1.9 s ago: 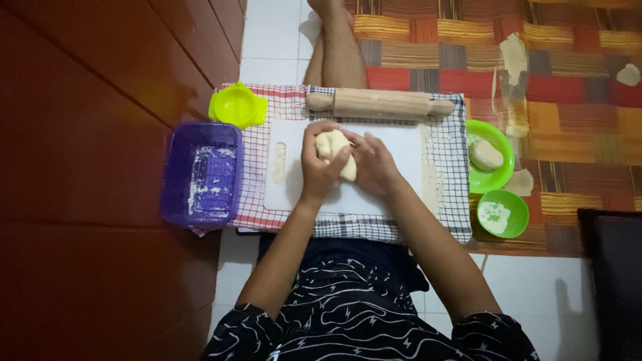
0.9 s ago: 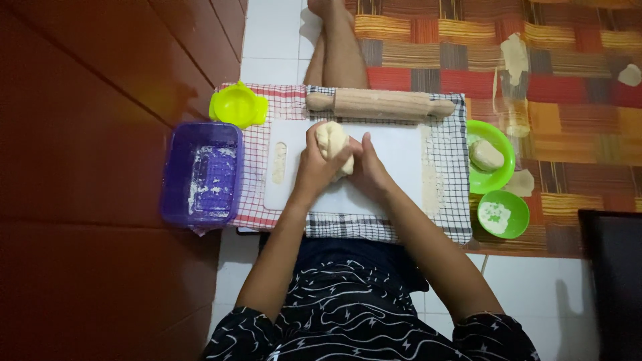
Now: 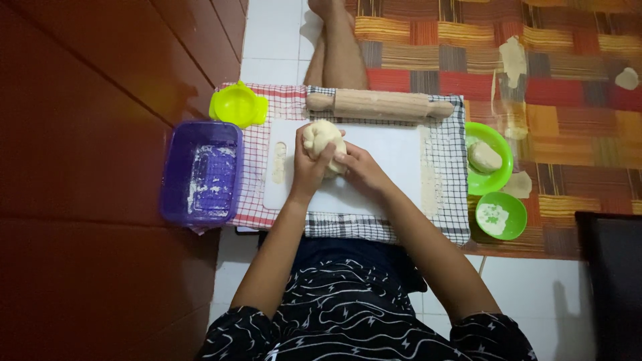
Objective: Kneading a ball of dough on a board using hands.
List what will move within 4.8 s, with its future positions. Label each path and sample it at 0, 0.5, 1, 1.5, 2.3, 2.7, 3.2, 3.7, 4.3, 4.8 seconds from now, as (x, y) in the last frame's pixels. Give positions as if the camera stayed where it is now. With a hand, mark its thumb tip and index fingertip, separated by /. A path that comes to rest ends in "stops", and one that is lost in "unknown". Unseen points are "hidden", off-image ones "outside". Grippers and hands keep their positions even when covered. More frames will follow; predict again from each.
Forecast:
large pale dough ball: (324, 143) (328, 146) (330, 148) (323, 151) (322, 152) (325, 150) (335, 152) (338, 153) (343, 159) (335, 157)
left hand: (341, 142)/(321, 122) (351, 155)/(327, 123) (346, 152)/(328, 126) (334, 148)/(321, 126) (338, 154)/(324, 130) (344, 156)/(326, 127) (341, 162)/(335, 120) (354, 178)/(342, 133) (359, 199)/(357, 146) (356, 178)/(349, 133)
right hand: (333, 154)/(323, 150) (335, 151)/(328, 153) (334, 151)/(325, 145) (339, 149)/(323, 148) (335, 154)/(325, 151) (329, 162)/(324, 158) (331, 175)/(330, 143) (339, 180)/(327, 151) (349, 159)/(332, 146) (352, 144)/(332, 141)

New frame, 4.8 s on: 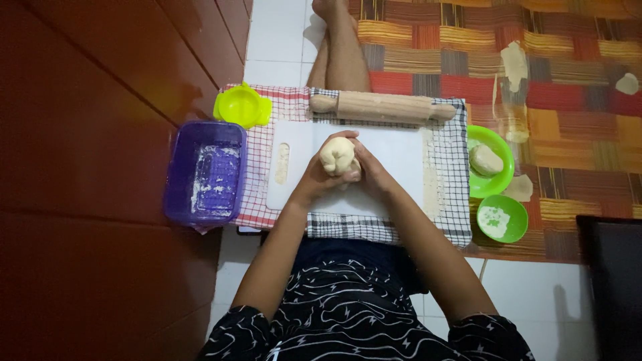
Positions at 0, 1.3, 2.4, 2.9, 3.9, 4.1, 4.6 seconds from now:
left hand: (359, 178)/(352, 133) (364, 155)/(350, 152) (357, 156)/(347, 146) (353, 155)/(340, 149) (352, 180)/(325, 151) (342, 185)/(318, 152) (348, 165)/(325, 129)
right hand: (355, 144)/(335, 141) (350, 143)/(326, 140) (362, 133)/(332, 142) (363, 131)/(339, 145) (350, 147)/(331, 145) stops

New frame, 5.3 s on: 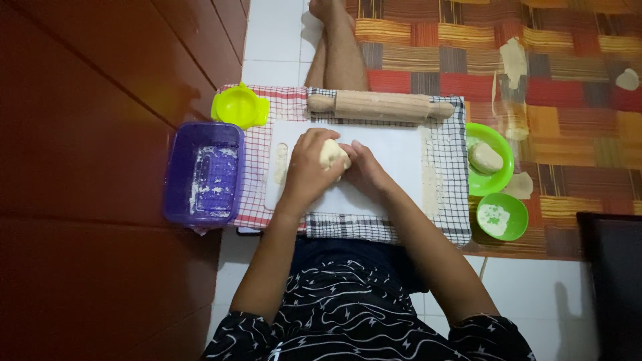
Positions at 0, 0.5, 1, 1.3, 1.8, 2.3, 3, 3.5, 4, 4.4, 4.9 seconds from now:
large pale dough ball: (333, 156) (343, 164) (336, 157) (340, 154) (344, 148) (355, 158) (366, 164) (365, 167) (359, 166) (349, 163) (358, 163)
left hand: (343, 162)/(339, 137) (352, 188)/(348, 141) (351, 167)/(334, 122) (340, 146)/(317, 127) (361, 162)/(325, 132) (366, 179)/(335, 139) (376, 181)/(358, 154) (380, 178)/(346, 143) (372, 171)/(353, 150) (349, 162)/(340, 150) (357, 174)/(338, 151)
right hand: (353, 141)/(321, 146) (345, 136)/(327, 147) (332, 155)/(320, 159) (340, 145)/(329, 137) (373, 147)/(353, 122) (376, 137)/(348, 135) (393, 127)/(372, 150) (388, 134)/(374, 154) (381, 145)/(355, 148) (375, 145)/(363, 113) (404, 136)/(371, 148)

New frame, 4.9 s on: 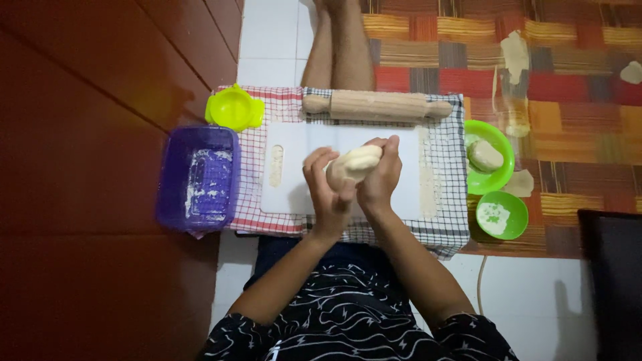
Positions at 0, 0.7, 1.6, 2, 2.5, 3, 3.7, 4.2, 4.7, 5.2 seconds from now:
large pale dough ball: (353, 166) (316, 166) (376, 145) (370, 163) (362, 168) (330, 154) (343, 167) (340, 160) (346, 162) (347, 159)
left hand: (351, 180)/(333, 155) (296, 165)/(304, 165) (347, 141)/(365, 140) (348, 123)/(326, 109) (369, 197)/(341, 152) (341, 167)/(318, 151) (350, 167)/(333, 166) (345, 148)/(327, 164) (330, 131)/(334, 156) (347, 123)/(326, 125)
right hand: (400, 138)/(367, 150) (372, 136)/(344, 123) (407, 103)/(371, 89) (394, 141)/(353, 135) (399, 141)/(364, 150) (341, 129)/(340, 117) (357, 116)/(346, 146) (349, 123)/(328, 129) (351, 119)/(347, 148) (344, 114)/(315, 137)

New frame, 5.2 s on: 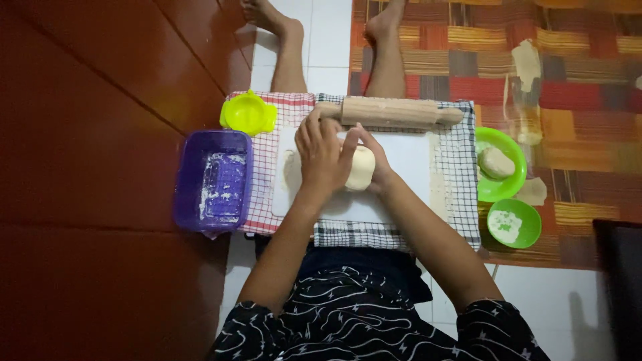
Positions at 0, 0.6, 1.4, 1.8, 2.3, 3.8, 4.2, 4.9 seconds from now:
large pale dough ball: (357, 167) (355, 167) (361, 154) (344, 157) (356, 158) (348, 161) stops
left hand: (358, 132)/(337, 134) (357, 129)/(343, 121) (389, 173)/(343, 135) (358, 159)/(338, 133) (371, 167)/(361, 141) (325, 136)/(345, 133) (321, 137)/(342, 129) (322, 141)/(342, 128)
right hand: (355, 124)/(326, 145) (355, 127)/(335, 148) (383, 122)/(350, 138) (385, 122)/(343, 118) (377, 128)/(337, 115) (345, 139)/(340, 143) (338, 143)/(338, 146) (337, 151)/(337, 140)

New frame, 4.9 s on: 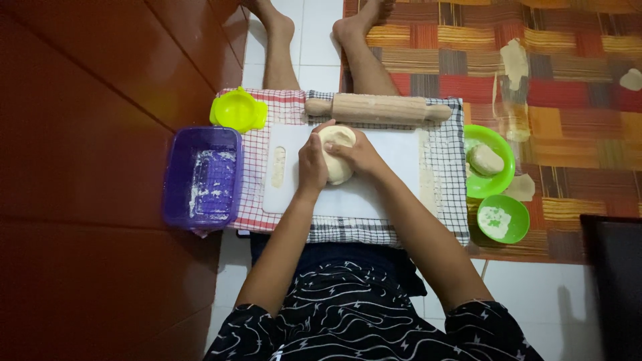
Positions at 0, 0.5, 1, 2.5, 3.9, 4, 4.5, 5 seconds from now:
large pale dough ball: (337, 154) (336, 154) (338, 154) (340, 152) (356, 151) (360, 156) (354, 159) hidden
left hand: (310, 135)/(331, 122) (308, 135)/(330, 122) (311, 138)/(331, 121) (301, 141)/(316, 114) (346, 149)/(350, 141) (356, 154)/(354, 145) (351, 145)/(356, 147) (331, 141)/(355, 144)
right hand: (326, 145)/(327, 135) (324, 142)/(327, 141) (333, 140)/(332, 137) (339, 131)/(328, 133) (388, 99)/(346, 96) (379, 104)/(342, 103) (344, 131)/(331, 117) (328, 142)/(329, 135)

